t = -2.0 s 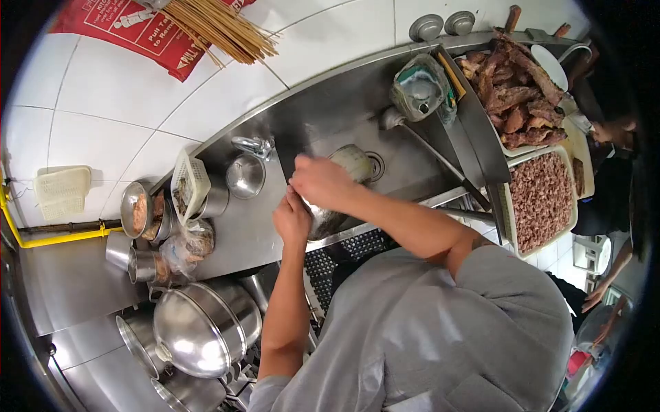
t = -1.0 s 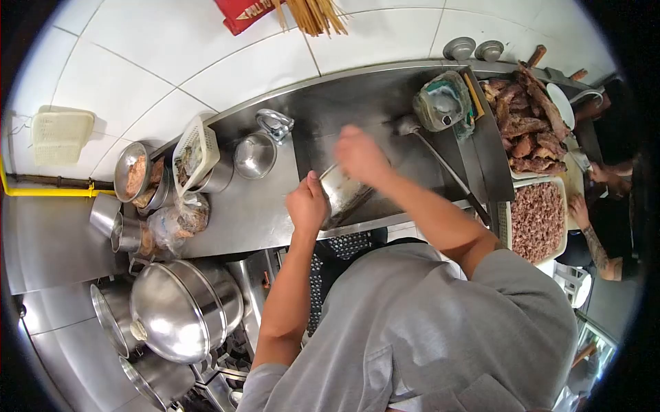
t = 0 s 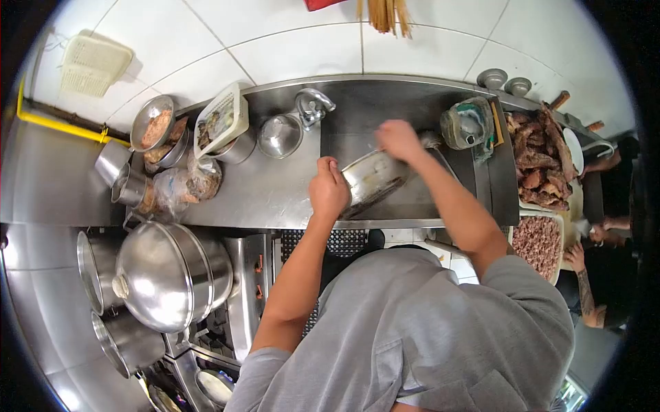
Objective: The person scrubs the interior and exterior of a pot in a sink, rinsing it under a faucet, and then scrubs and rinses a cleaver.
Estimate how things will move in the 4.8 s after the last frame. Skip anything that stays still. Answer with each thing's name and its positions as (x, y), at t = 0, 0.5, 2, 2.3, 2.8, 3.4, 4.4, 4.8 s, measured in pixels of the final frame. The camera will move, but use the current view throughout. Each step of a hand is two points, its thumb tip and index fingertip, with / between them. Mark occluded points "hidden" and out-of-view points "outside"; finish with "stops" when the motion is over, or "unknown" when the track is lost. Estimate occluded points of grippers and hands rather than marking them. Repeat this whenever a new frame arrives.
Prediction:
left hand: (333, 163)/(332, 161) (334, 173)/(328, 168) (328, 157)/(327, 161) (329, 156)/(327, 159) (335, 153)/(334, 161) (337, 154)/(335, 170) (340, 148)/(333, 159) (379, 129)/(363, 138)
right hand: (378, 139)/(382, 142) (366, 133)/(374, 137) (353, 144)/(358, 147) (346, 144)/(350, 145) (380, 127)/(382, 134) (380, 137)/(381, 140) (382, 134)/(381, 138) (393, 130)/(388, 138)

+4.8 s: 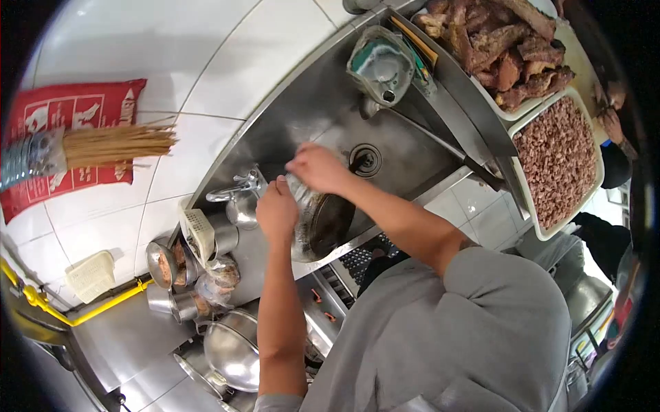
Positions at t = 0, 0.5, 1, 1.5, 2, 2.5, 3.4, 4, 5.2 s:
metal pan with black handle: (321, 216) (321, 203) (318, 212) (318, 201) (318, 201) (317, 206) (317, 193) (316, 191) (319, 207)
right hand: (299, 160)/(305, 166) (325, 148)/(327, 155) (303, 154)/(308, 159) (302, 155)/(313, 157) (305, 155)/(313, 159) (291, 163)/(304, 165) (306, 147)/(316, 153) (301, 152)/(310, 159) (290, 172)/(301, 172)

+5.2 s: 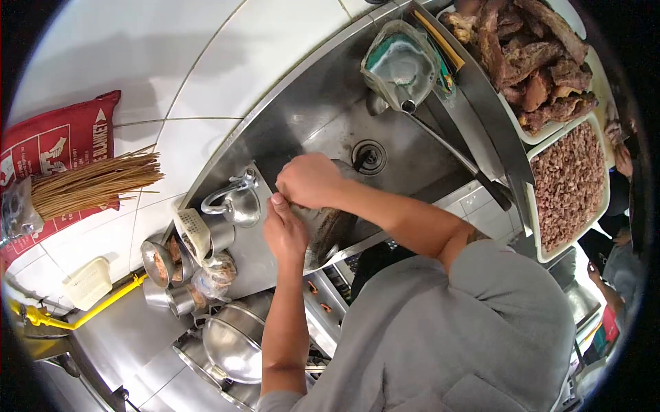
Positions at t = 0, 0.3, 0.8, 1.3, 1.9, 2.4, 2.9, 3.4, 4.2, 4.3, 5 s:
metal pan with black handle: (325, 222) (324, 222) (327, 208) (329, 207) (324, 222) (325, 213) (320, 228) (324, 217) (316, 238) (316, 233) (305, 242)
left hand: (278, 195)/(285, 198) (275, 199)/(273, 189) (276, 198)/(273, 192) (272, 196)/(277, 192) (271, 195)/(278, 197) (269, 198)/(274, 196) (271, 200)/(274, 197) (270, 233)/(285, 231) (266, 243)/(287, 249) (266, 245)/(287, 249) (262, 254)/(284, 252)
right hand: (293, 181)/(305, 179) (294, 182)/(297, 182) (305, 167)/(308, 163) (334, 155)/(337, 162) (306, 175)/(310, 176) (329, 164)/(331, 167) (312, 178)/(317, 179) (339, 152)/(335, 153) (288, 200)/(296, 193) (291, 185)/(299, 180) (286, 195)/(292, 189)

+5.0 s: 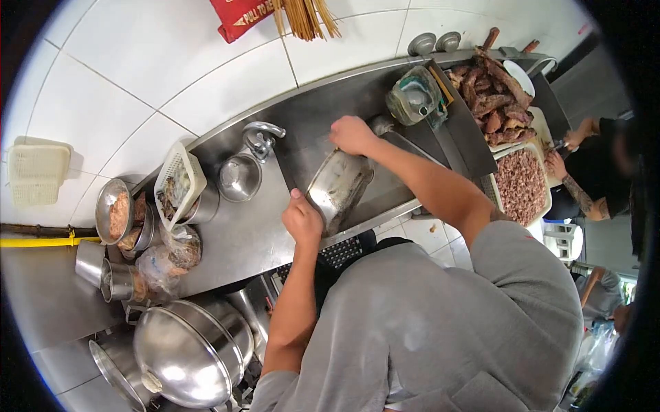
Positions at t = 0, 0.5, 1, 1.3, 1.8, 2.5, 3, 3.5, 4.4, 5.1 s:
metal pan with black handle: (339, 186) (334, 196) (339, 188) (341, 180) (377, 144) (382, 129) (384, 123) (413, 130) (372, 160) (378, 160)
small scouring pad: hidden hidden hidden hidden hidden (378, 95) (419, 61) (437, 67) hidden hidden
left hand: (294, 190)/(305, 204) (295, 188)/(306, 204) (295, 193)/(303, 207) (288, 202)/(302, 204) (345, 126)/(349, 146) (355, 136)/(359, 152) (329, 191)/(315, 170) (351, 197)/(340, 185) (345, 165)/(346, 182) (356, 168)/(356, 184)
right hand: (327, 147)/(331, 146) (316, 165)/(323, 164) (332, 142)/(342, 145) (347, 120)/(356, 130) (355, 108)/(361, 112) (361, 82)/(374, 84) (400, 50)/(413, 59) (413, 50)/(425, 62) (358, 139)/(363, 144) (380, 124)/(381, 132)

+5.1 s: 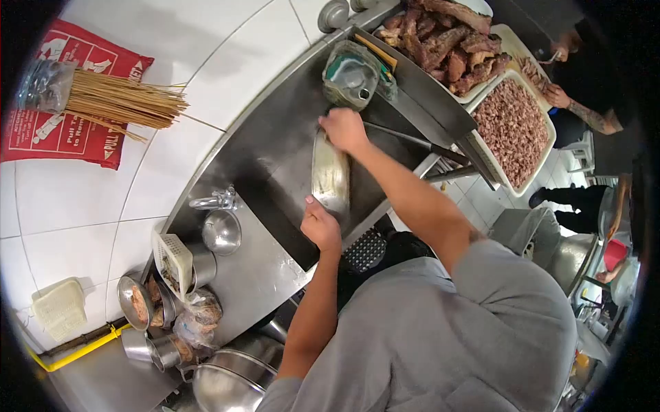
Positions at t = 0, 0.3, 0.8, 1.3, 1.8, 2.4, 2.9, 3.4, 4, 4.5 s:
metal pan with black handle: (331, 173) (324, 176) (310, 178) (299, 180) (295, 171) (295, 168) (302, 164) (316, 160) (330, 160) (325, 163)
small scouring pad: hidden hidden hidden (298, 107) (363, 51) (350, 51) (340, 51) (312, 120) (323, 113) hidden
left hand: (308, 195)/(320, 206) (303, 198)/(316, 209) (289, 200)/(308, 211) (262, 207)/(281, 206) (248, 179)/(271, 189) (249, 177)/(271, 191) (269, 169)/(283, 183) (305, 177)/(309, 191) (338, 196)/(326, 194) (340, 197)/(328, 196)
right hand: (319, 132)/(325, 139) (314, 129)/(320, 139) (295, 143)/(304, 146) (291, 88)/(304, 101) (344, 34)/(349, 44) (349, 69)/(351, 64) (348, 60)/(345, 52) (300, 123)/(310, 119) (313, 121)/(326, 122) (317, 142)/(326, 141)

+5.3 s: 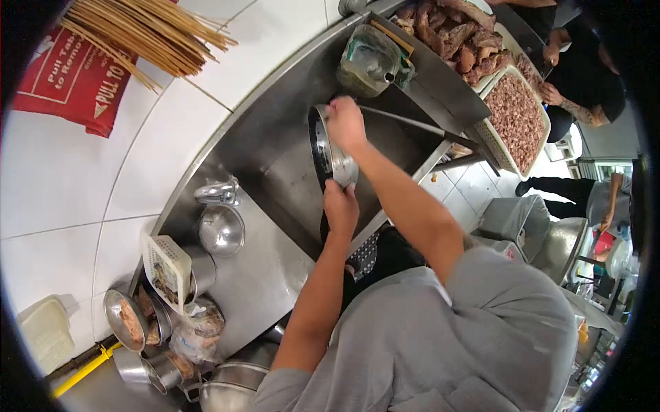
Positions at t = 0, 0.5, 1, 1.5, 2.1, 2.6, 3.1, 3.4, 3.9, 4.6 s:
metal pan with black handle: (333, 152) (324, 145) (327, 152) (323, 142) (326, 148) (322, 142) (318, 138) (320, 137) (313, 149) hidden
left hand: (350, 185)/(341, 185) (338, 181)/(332, 183) (339, 189)/(328, 191) (337, 186)/(327, 191) (335, 186)/(324, 188) (312, 167)/(317, 174) (310, 166)/(315, 173) (310, 164)/(316, 172) (312, 174)/(306, 175) (341, 133)/(335, 126)
right hand: (333, 123)/(337, 117) (316, 148)/(318, 143) (318, 121)/(319, 116) (310, 134)/(309, 126) (310, 101)/(314, 99) (311, 104)/(312, 102) (312, 115)/(314, 115) (315, 119)/(315, 115) (310, 114)/(311, 114) (401, 110)/(386, 121)

